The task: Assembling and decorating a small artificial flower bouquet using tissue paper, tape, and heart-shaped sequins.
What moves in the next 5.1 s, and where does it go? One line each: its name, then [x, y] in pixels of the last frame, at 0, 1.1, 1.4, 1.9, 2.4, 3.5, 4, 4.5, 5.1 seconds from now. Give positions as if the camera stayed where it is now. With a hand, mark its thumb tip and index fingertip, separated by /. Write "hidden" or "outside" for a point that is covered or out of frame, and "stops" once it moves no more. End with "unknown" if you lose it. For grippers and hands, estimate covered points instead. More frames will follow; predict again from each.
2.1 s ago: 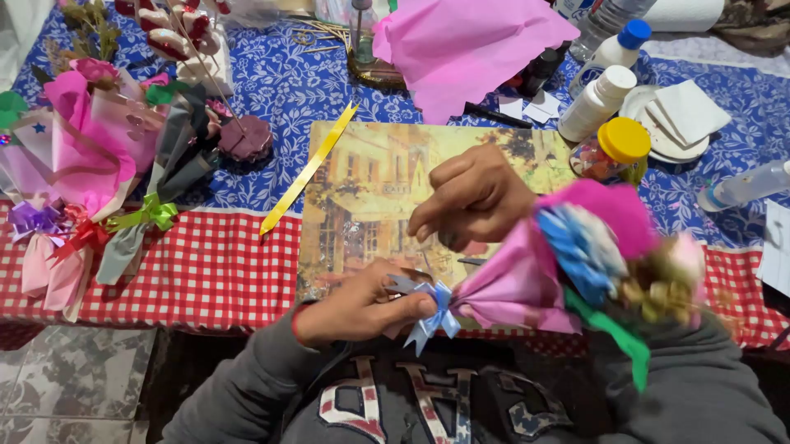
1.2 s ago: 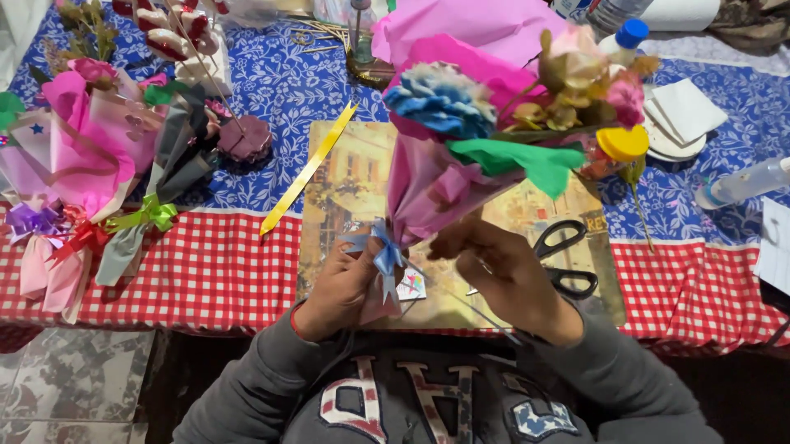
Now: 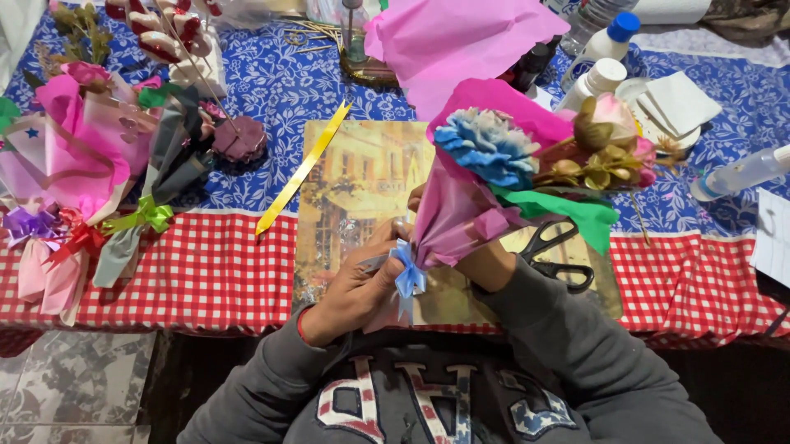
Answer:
pink-wrapped bouquet with blue flower: [488, 179] [528, 232] [534, 245] [547, 265] [431, 138] [483, 181] [502, 193] [480, 242] [494, 252]
light blue ribbon bow: [407, 271] [414, 295] [418, 306] [424, 311] [368, 257] [399, 259] [419, 251] [399, 254] [414, 255]
left hand: [401, 269]/[411, 283] [412, 292]/[418, 298] [415, 298]/[423, 307] [419, 306]/[419, 312] [360, 245]/[368, 252] [399, 260]/[391, 256] [414, 263]/[404, 250] [399, 267]/[388, 251] [411, 273]/[395, 258]
right hand: [417, 252]/[416, 201] [421, 226]/[401, 214] [425, 254]/[425, 257] [402, 170]/[410, 192] [456, 234]/[454, 234] [508, 317]/[487, 327] [463, 271]/[443, 248] [471, 233]/[460, 232] [391, 213]/[396, 214]

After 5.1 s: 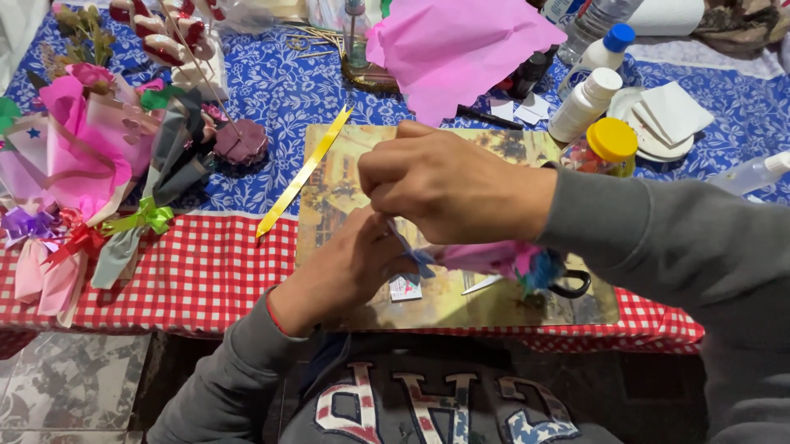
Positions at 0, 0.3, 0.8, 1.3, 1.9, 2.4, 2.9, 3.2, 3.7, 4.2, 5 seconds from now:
pink-wrapped bouquet with blue flower: [494, 257] [473, 252] [476, 219] [462, 214] stops
light blue ribbon bow: [416, 258] [409, 257] [395, 267] [399, 267] [395, 269] [392, 266] [400, 269] [400, 267] [398, 265] [403, 269] [393, 267]
left hand: [412, 275]/[397, 261] [408, 268]/[403, 250] [397, 270]/[396, 260] [386, 255]/[376, 242] [359, 227]/[357, 250] [375, 232]/[388, 243] [385, 247]/[393, 251] [384, 249]/[382, 241] [384, 250]/[383, 237] [381, 245]/[387, 245] [372, 237]/[378, 254]
right hand: [396, 216]/[400, 217] [385, 230]/[385, 217] [378, 213]/[389, 215] [379, 202]/[386, 216] [378, 205]/[385, 219] [371, 212]/[377, 220] [368, 213]/[374, 220] [376, 231]/[379, 229] [378, 232]/[380, 230] [379, 222]/[377, 208] [380, 256]/[392, 252]

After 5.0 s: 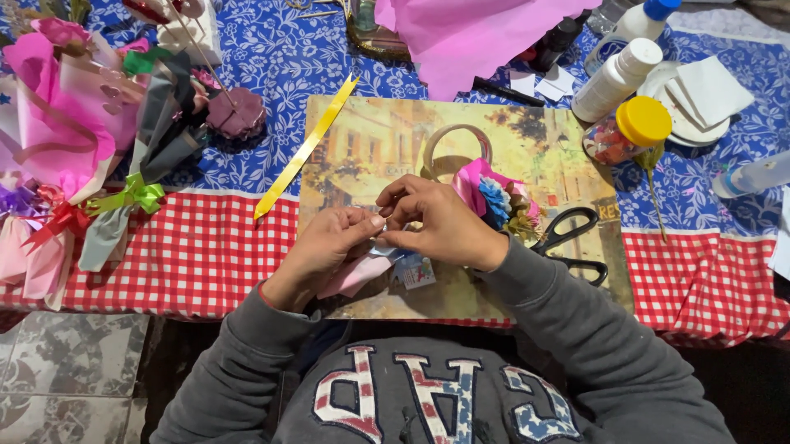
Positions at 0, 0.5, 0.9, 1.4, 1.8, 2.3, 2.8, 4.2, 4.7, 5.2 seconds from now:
light blue ribbon bow: [397, 253] [400, 253] [404, 253] [405, 252] [404, 255] [406, 257] [405, 256] [403, 254] [411, 256] [413, 260]
left hand: [376, 219]/[382, 237] [378, 217]/[393, 228] [378, 219]/[394, 227] [379, 225]/[386, 228] [376, 240]/[368, 245] [378, 242]/[370, 246] [381, 230]/[366, 246] [383, 233]/[372, 238] [385, 218]/[394, 246] [386, 225]/[398, 235]
right hand: [384, 242]/[398, 238] [381, 227]/[406, 229] [392, 217]/[401, 228] [406, 184]/[404, 195] [416, 193]/[420, 204] [410, 193]/[413, 203] [424, 235]/[428, 225] [441, 251]/[432, 242] [410, 238]/[407, 225] [404, 240]/[394, 237]

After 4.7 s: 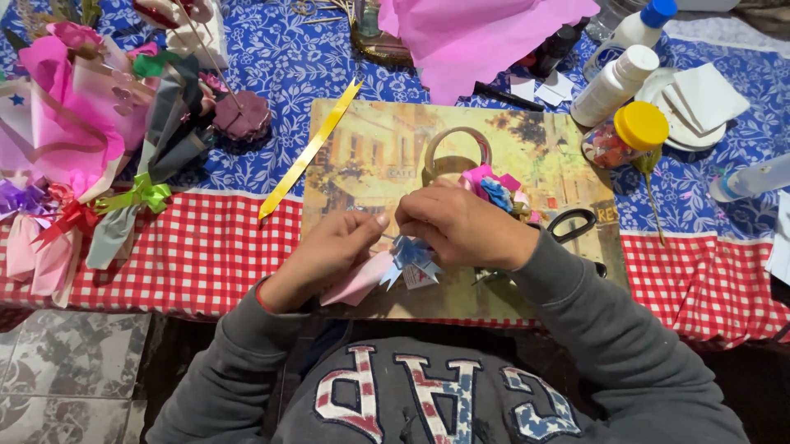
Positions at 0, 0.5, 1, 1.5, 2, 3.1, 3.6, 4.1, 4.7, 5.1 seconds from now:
pink-wrapped bouquet with blue flower: [484, 191] [484, 195] [485, 193] [483, 196] [483, 196] [481, 194] [479, 197] [479, 197] [477, 198] [465, 203]
light blue ribbon bow: [410, 255] [412, 259] [408, 264] [407, 264] [405, 263] [400, 260] [397, 262] [400, 263] [397, 260] [393, 254]
left hand: [384, 218]/[393, 246] [386, 225]/[398, 236] [398, 244]/[410, 234] [392, 247]/[405, 240] [382, 239]/[386, 244] [386, 241]/[395, 239] [387, 235]/[385, 230] [387, 241]/[388, 234] [351, 231]/[358, 222] [324, 248]/[329, 243]
right hand: [409, 237]/[406, 225] [403, 240]/[393, 236] [401, 235]/[383, 221] [397, 237]/[389, 229] [403, 233]/[394, 223] [400, 234]/[392, 229] [401, 238]/[393, 229] [399, 236]/[399, 228] [424, 241]/[419, 229] [447, 247]/[429, 238]

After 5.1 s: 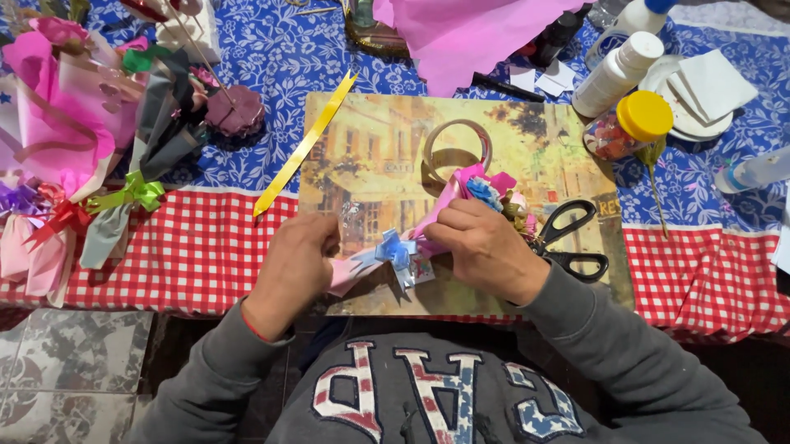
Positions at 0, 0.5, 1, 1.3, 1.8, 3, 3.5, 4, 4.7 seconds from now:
pink-wrapped bouquet with blue flower: [467, 200] [474, 195] [473, 210] [495, 207] [519, 154] [472, 201] [475, 263] [487, 278] [482, 195]
light blue ribbon bow: [394, 252] [402, 256] [405, 247] [411, 255] [419, 252] hidden [357, 336] [387, 312] [416, 275]
left hand: [324, 246]/[329, 242] [380, 286]/[361, 260] [396, 277]/[387, 256] [402, 289]/[397, 262] [415, 275]/[412, 257] [422, 285]/[437, 271] [425, 299]/[443, 255] [427, 305]/[438, 256] [416, 284]/[429, 262]
right hand: [448, 244]/[430, 236] [436, 249]/[423, 228] [420, 269]/[426, 248] [420, 279]/[430, 268] [455, 274]/[465, 258] [456, 258]/[455, 235] [700, 230]/[739, 89] [516, 274]/[478, 230] [670, 121]/[678, 52]

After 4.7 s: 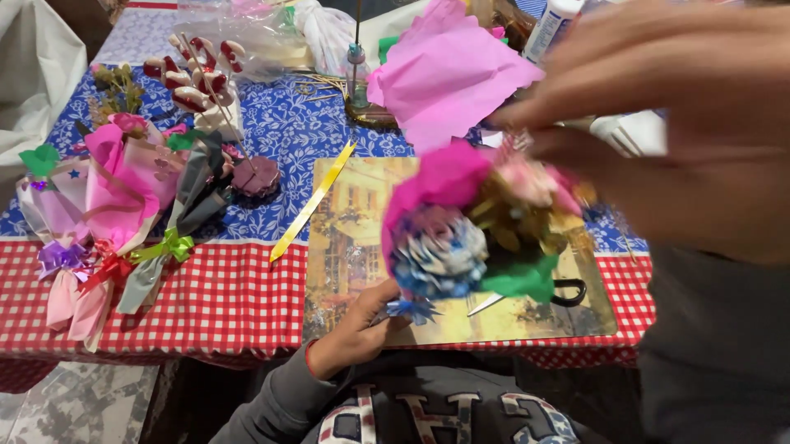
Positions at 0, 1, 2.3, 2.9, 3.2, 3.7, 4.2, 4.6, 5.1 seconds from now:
pink-wrapped bouquet with blue flower: [463, 234] [431, 179] [436, 193] [418, 186] [431, 187] [431, 182] [424, 176] [446, 175] [440, 173]
light blue ribbon bow: [411, 308] [412, 276] [409, 281] [392, 292] [402, 285] [399, 285] [410, 282] [421, 286] [408, 294]
left hand: [411, 317]/[422, 296] [421, 285]/[426, 254] [414, 286]/[422, 271] [419, 297]/[430, 272] [422, 294]/[430, 263] [424, 291]/[428, 259] [417, 293]/[428, 266] [427, 298]/[438, 282] [417, 299]/[425, 277]
right hand: [531, 148]/[524, 112] [427, 232]/[440, 220] [449, 260]/[494, 225] [389, 262]/[426, 217] [399, 248]/[422, 222] [410, 261]/[439, 215] [457, 240]/[448, 221] [435, 218]/[430, 204] [399, 274]/[397, 229]

